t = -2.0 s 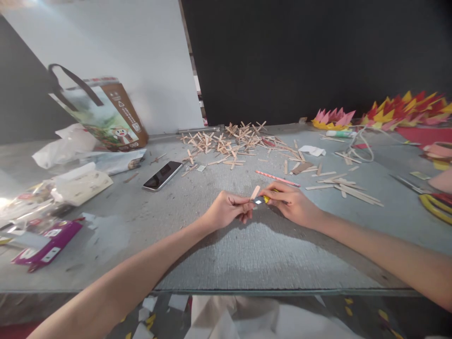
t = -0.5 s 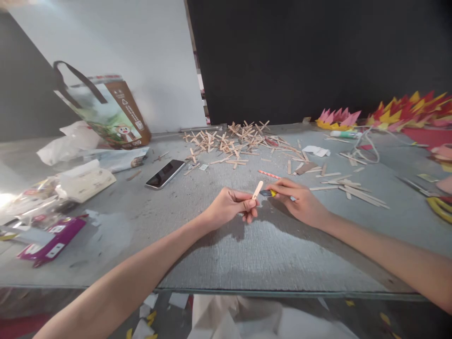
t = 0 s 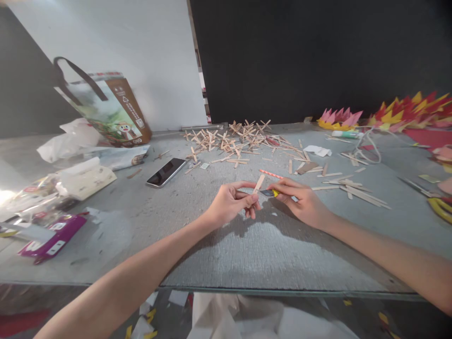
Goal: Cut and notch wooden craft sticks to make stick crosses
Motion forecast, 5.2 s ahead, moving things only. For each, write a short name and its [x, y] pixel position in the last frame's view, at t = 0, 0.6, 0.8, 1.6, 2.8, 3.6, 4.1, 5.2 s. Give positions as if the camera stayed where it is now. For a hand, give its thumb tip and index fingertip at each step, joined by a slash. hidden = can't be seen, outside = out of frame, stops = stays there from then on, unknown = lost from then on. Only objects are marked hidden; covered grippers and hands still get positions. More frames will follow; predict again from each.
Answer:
wooden craft stick: [256, 189] [250, 188] [250, 187] [262, 196] [261, 205] [268, 206] [267, 193] [266, 188]
yellow and black utility knife: [280, 194] [286, 192] [287, 196] [285, 191] [282, 197] [285, 217] [286, 208] [283, 198]
left hand: [262, 195]/[261, 189] [259, 189]/[249, 192] [258, 188]/[247, 194] [272, 205]/[257, 205] [276, 210]/[263, 207] [270, 201]/[265, 214] [273, 203]/[267, 206] [267, 195]/[264, 204]
right hand: [277, 194]/[265, 190] [283, 192]/[271, 186] [280, 198]/[270, 193] [268, 195]/[273, 204] [267, 202]/[273, 206] [278, 211]/[273, 213] [277, 207]/[267, 197] [278, 196]/[265, 193]

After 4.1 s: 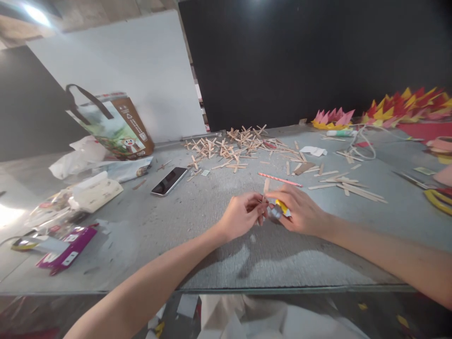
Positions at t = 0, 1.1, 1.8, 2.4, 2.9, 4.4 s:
yellow and black utility knife: [283, 208] [280, 198] [280, 199] [279, 203] stops
left hand: [271, 204]/[266, 207] [264, 197]/[263, 205] [264, 198]/[263, 205] [266, 207]/[258, 218] [265, 208]/[259, 220] [264, 209]/[256, 221]
right hand: [275, 208]/[265, 199] [275, 197]/[263, 195] [275, 199]/[262, 196] [273, 202]/[259, 201] stops

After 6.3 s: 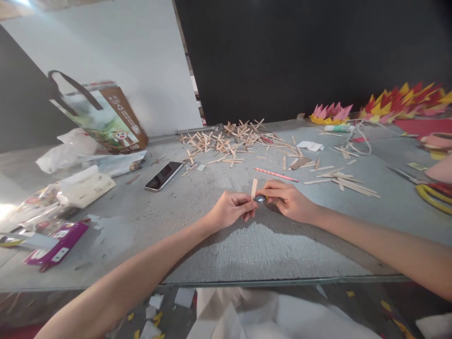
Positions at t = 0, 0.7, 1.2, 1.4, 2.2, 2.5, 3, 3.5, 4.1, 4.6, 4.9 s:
left hand: [261, 204]/[253, 216] [260, 201]/[258, 210] [258, 201]/[251, 214] [257, 200]/[250, 214] [255, 200]/[250, 212] [253, 203]/[249, 214] [253, 202]/[249, 212] [250, 205]/[249, 212] [251, 203]/[249, 212] stops
right hand: [271, 197]/[253, 198] [269, 196]/[253, 194] [269, 196]/[254, 195] [270, 195]/[255, 196] [267, 199]/[263, 198] stops

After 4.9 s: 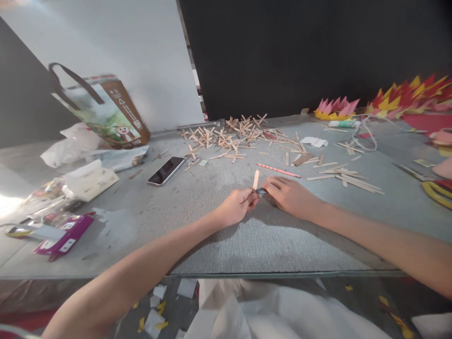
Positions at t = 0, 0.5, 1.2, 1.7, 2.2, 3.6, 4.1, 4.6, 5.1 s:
wooden craft stick: [255, 186] [255, 186] [248, 180] [250, 178] [250, 178] [252, 181] [253, 181] stops
yellow and black utility knife: [274, 191] [274, 191] [277, 190] [275, 191] [281, 201] [278, 209] stops
left hand: [255, 197]/[251, 206] [254, 196]/[251, 206] [255, 184]/[251, 199] [256, 184]/[255, 192] [256, 185]/[249, 188] [256, 188]/[250, 191] [257, 190]/[251, 192] stops
right hand: [271, 193]/[263, 193] [272, 193]/[263, 192] [275, 190]/[267, 191] [268, 191]/[262, 189] [265, 186]/[271, 197] [261, 193]/[264, 204] [261, 194]/[263, 205] [261, 193]/[266, 204] [261, 194]/[269, 205]

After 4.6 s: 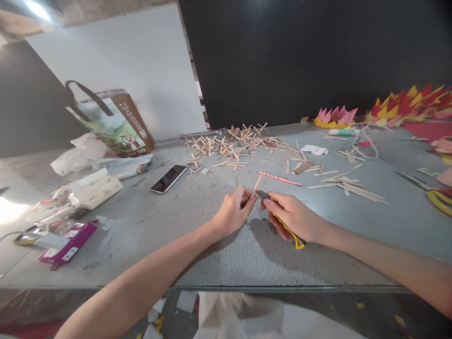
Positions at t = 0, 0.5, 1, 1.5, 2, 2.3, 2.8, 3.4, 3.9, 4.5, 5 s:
wooden craft stick: [255, 190] [257, 190] [258, 191] [256, 193] [241, 183] [239, 179] [242, 181] [259, 197] [253, 193] [246, 185] [254, 187]
yellow and black utility knife: [280, 218] [280, 219] [281, 221] [281, 223] [278, 228] [280, 226] [281, 223] [286, 203] [285, 204] [282, 208] [281, 216]
left hand: [258, 198]/[251, 203] [258, 199]/[253, 204] [258, 199]/[253, 205] [257, 201]/[253, 206] [247, 186]/[242, 190] [241, 182]/[242, 184] [244, 184]/[244, 190] [256, 195]/[256, 206] [234, 174]/[242, 190] [258, 188]/[260, 198] [256, 192]/[255, 207]
right hand: [262, 202]/[268, 214] [262, 204]/[270, 214] [262, 204]/[269, 216] [260, 206]/[265, 216] [258, 210]/[261, 221] [259, 210]/[264, 222] [261, 206]/[265, 217] [269, 190]/[272, 198] [268, 192]/[273, 200] [270, 195]/[270, 201] [266, 198]/[275, 212]

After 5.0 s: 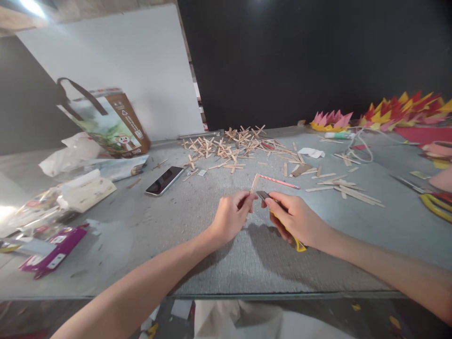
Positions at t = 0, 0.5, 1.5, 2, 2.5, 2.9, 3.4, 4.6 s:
wooden craft stick: [253, 190] [256, 191] [256, 201] [250, 197] [250, 186] [257, 192] [262, 194] [259, 202]
yellow and black utility knife: [280, 219] [282, 220] [286, 206] [283, 208] [275, 201] [274, 203] [276, 205] [276, 210]
left hand: [255, 196]/[253, 211] [255, 199]/[258, 206] [257, 204]/[257, 213] [267, 199]/[267, 201] [253, 194]/[251, 203] [256, 198]/[257, 207] [257, 200]/[255, 213] [259, 210]/[254, 223]
right hand: [265, 201]/[274, 216] [266, 200]/[273, 215] [267, 193]/[270, 198] [267, 197]/[269, 202] [268, 200]/[259, 198] [264, 205]/[263, 208] [266, 206]/[260, 206] [265, 209]/[266, 214]

